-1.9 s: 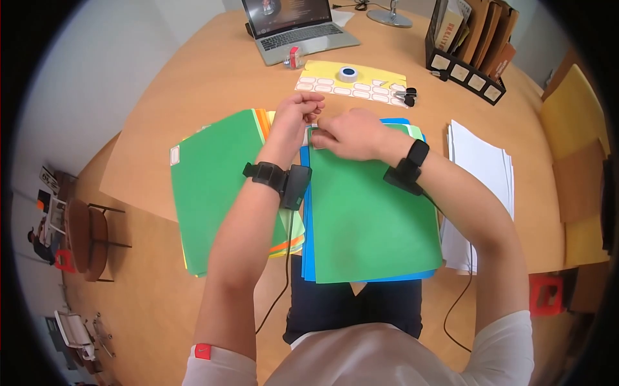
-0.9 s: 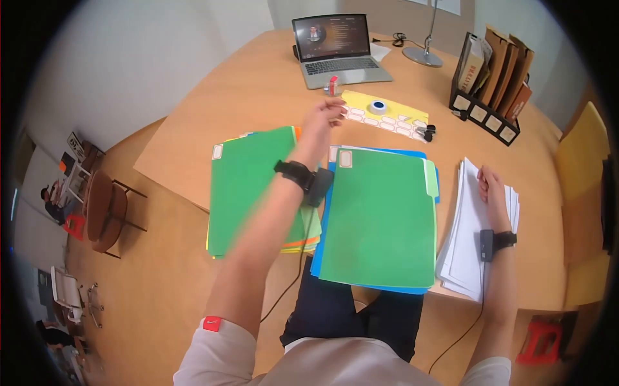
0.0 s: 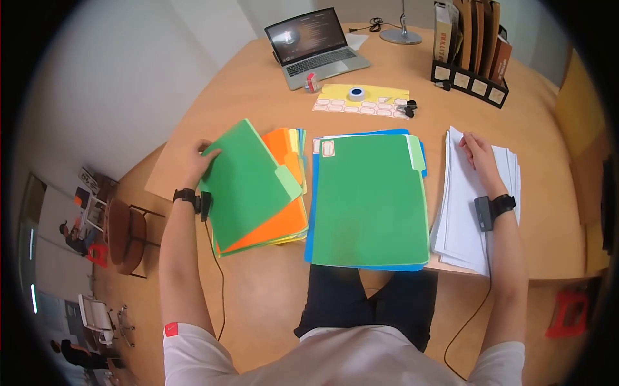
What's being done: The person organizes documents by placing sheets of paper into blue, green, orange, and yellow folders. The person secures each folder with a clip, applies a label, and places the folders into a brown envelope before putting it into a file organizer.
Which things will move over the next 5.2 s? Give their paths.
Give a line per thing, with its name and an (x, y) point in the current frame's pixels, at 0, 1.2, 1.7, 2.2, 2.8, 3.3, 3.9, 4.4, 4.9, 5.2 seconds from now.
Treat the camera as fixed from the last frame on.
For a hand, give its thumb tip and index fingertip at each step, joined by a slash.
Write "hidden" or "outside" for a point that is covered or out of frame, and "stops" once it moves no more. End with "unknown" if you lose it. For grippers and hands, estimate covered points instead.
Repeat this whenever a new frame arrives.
green folder: (247, 185) (375, 195) (333, 197) (333, 197) (329, 198) (320, 196) (294, 192) (364, 194) (374, 200) (374, 200)
white paper sheet: (468, 198) (468, 198) (468, 198) (483, 205) (500, 189) (445, 179) (371, 197) (415, 227) hidden hidden
left hand: (219, 150)/(213, 145) (325, 113)/(330, 117) (300, 107)/(310, 110) (301, 103)/(310, 105) (303, 109)/(313, 110) (303, 108)/(311, 109) (308, 109)/(314, 110) (336, 128)/(339, 119) (341, 140)/(345, 133) (338, 138)/(346, 135)
right hand: (466, 132)/(462, 147) (467, 132)/(462, 146) (485, 156)/(498, 166) (507, 198)/(517, 204) (530, 187)/(533, 199) (457, 160)/(462, 173) (407, 177)/(420, 191) (414, 174)/(425, 183) (426, 120)/(432, 110) (410, 117)/(418, 104)

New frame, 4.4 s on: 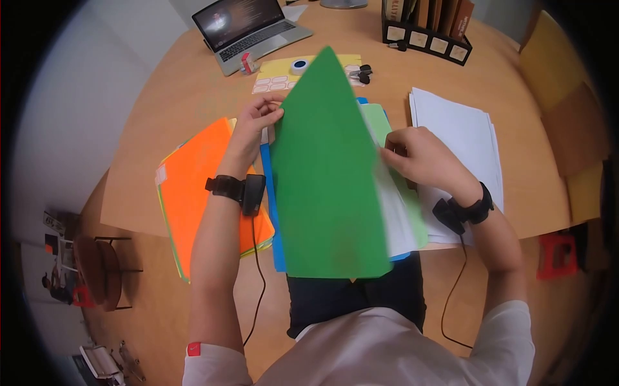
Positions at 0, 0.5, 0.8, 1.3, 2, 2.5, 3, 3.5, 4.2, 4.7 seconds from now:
green folder: (327, 183) (340, 186) stops
black binder clip: (363, 73) (363, 73) (364, 73) (317, 102) (361, 85) (368, 84) (375, 84) stops
orange folder: (195, 188) (195, 188) (195, 188) (195, 188) (195, 188) (195, 188) (195, 188) (195, 188) (195, 188) (215, 199)
left hand: (280, 111)/(283, 99) (289, 123)/(293, 113) (285, 122)/(294, 116) (281, 117)/(291, 113) (280, 116)/(290, 111) (277, 114)/(288, 107) (272, 110)/(285, 100) (270, 108)/(281, 98) (239, 89)/(242, 80) (189, 164)/(176, 153)
right hand: (384, 151)/(398, 160) (386, 85)/(391, 73) (366, 84)/(374, 68) (324, 112)/(325, 95) (369, 95)/(370, 79) (328, 77)/(343, 79) (299, 93)/(307, 88) (281, 116)/(288, 112) (452, 101)/(448, 110) (452, 100)/(449, 112)

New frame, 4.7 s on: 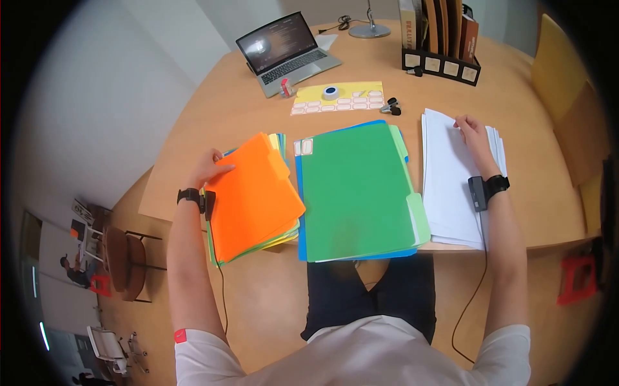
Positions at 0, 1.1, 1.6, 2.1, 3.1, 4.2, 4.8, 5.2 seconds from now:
orange folder: (253, 198) (361, 179) (353, 176) (350, 191) (325, 195) (295, 189) (360, 194) (359, 195)
white paper sheet: (457, 179) (457, 179) (457, 179) (463, 180) (424, 148) (351, 197) (381, 258) (381, 258)
left hand: (233, 168)/(221, 158) (302, 115)/(308, 110) (303, 116)/(310, 110) (284, 111)/(294, 119) (276, 115)/(284, 122) (286, 116)/(294, 121) (320, 141)/(324, 136) (320, 141)/(325, 138)
right hand: (457, 117)/(456, 128) (458, 119)/(456, 127) (457, 120)/(455, 127) (478, 145)/(500, 161) (466, 116)/(467, 122) (382, 156)/(392, 156) (395, 110)/(394, 92) (390, 113)/(392, 99)

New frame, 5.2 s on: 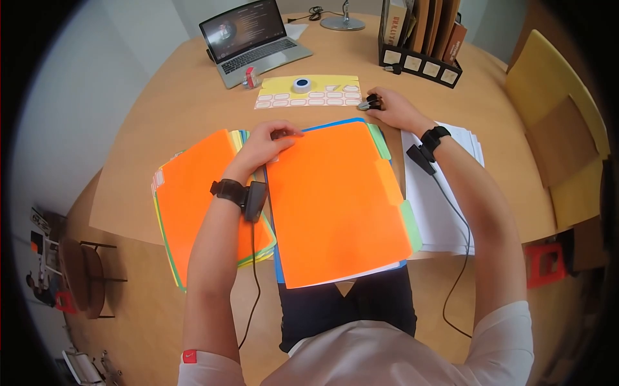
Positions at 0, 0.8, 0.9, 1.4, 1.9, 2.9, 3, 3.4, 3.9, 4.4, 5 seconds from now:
black binder clip: (371, 102) (319, 123) (320, 123) (361, 101) stops
orange folder: (192, 203) (192, 203) (192, 203) (192, 203) (192, 203) (192, 203) (192, 203) (192, 203) (216, 208) (206, 193) (308, 210)
left hand: (294, 141)/(299, 137) (284, 134)/(294, 136) (284, 134)/(295, 136) (282, 127)/(294, 129) (279, 124)/(291, 125) (267, 109)/(285, 113) (266, 107)/(283, 112) (248, 92)/(250, 89) (181, 179)/(168, 159) (150, 154)/(146, 150) (241, 134)/(237, 131)
right hand: (370, 111)/(372, 96) (321, 134)/(319, 119) (323, 134)/(321, 119) (358, 105)/(360, 88) (312, 100)/(323, 101) (295, 135)/(293, 129) (334, 112)/(339, 113) (441, 114)/(438, 126) (430, 117)/(427, 130) stops

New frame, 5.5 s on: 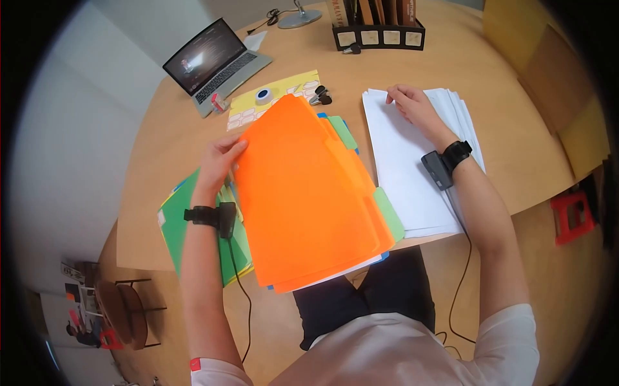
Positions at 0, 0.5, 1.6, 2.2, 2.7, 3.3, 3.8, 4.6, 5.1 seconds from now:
black binder clip: (322, 96) (322, 96) (322, 96) (322, 96) (322, 96) (322, 96) (320, 95) (279, 130) (309, 95)
orange folder: (305, 198) (309, 199) (259, 220) (249, 222) (230, 228) (291, 198) (309, 205) (311, 209) (307, 205)
white paper sheet: (418, 166) (418, 166) (435, 149) (438, 78) (311, 196) (362, 202) hidden hidden hidden
left hand: (245, 142)/(249, 137) (229, 138)/(235, 133) (205, 155)/(211, 152) (205, 154)/(212, 147) (215, 145)/(223, 134) (245, 156)/(249, 138) (247, 156)/(257, 148) stops
right hand: (390, 89)/(390, 103) (391, 88)/(391, 101) (466, 122)/(474, 125) (457, 75)/(454, 78) (329, 152)/(337, 147) (336, 111)/(344, 105) (321, 105)/(320, 89) (283, 140)/(279, 123) (311, 103)/(314, 86)

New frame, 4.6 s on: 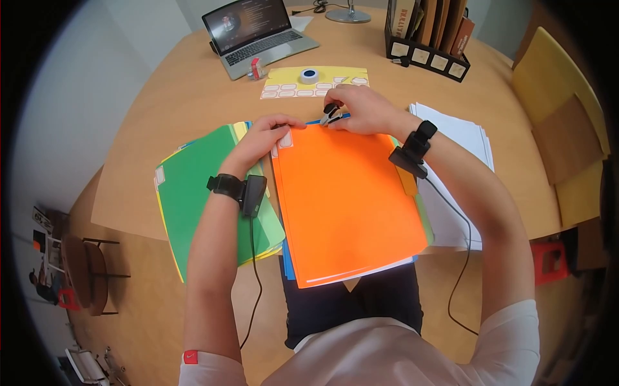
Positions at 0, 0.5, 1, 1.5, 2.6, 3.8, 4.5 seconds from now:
black binder clip: (333, 113) (361, 90) stops
orange folder: (350, 201) (346, 196) (346, 197) (346, 197) (363, 199) (399, 251) (399, 251)
green folder: (195, 198) (195, 198) (195, 198) (195, 198) (195, 198) (211, 206) (204, 195)
left hand: (288, 128)/(301, 127) (286, 127)/(299, 124) (281, 117)/(294, 111) (283, 113)/(294, 110) (294, 135)/(300, 118) (194, 179)/(185, 148) (164, 157)/(159, 154)
right hand: (334, 125)/(333, 106) (360, 97)/(366, 83) (276, 144)/(288, 136) (374, 101)/(382, 113) (439, 156)/(432, 143) (460, 142)/(464, 145) (488, 159)/(491, 165)

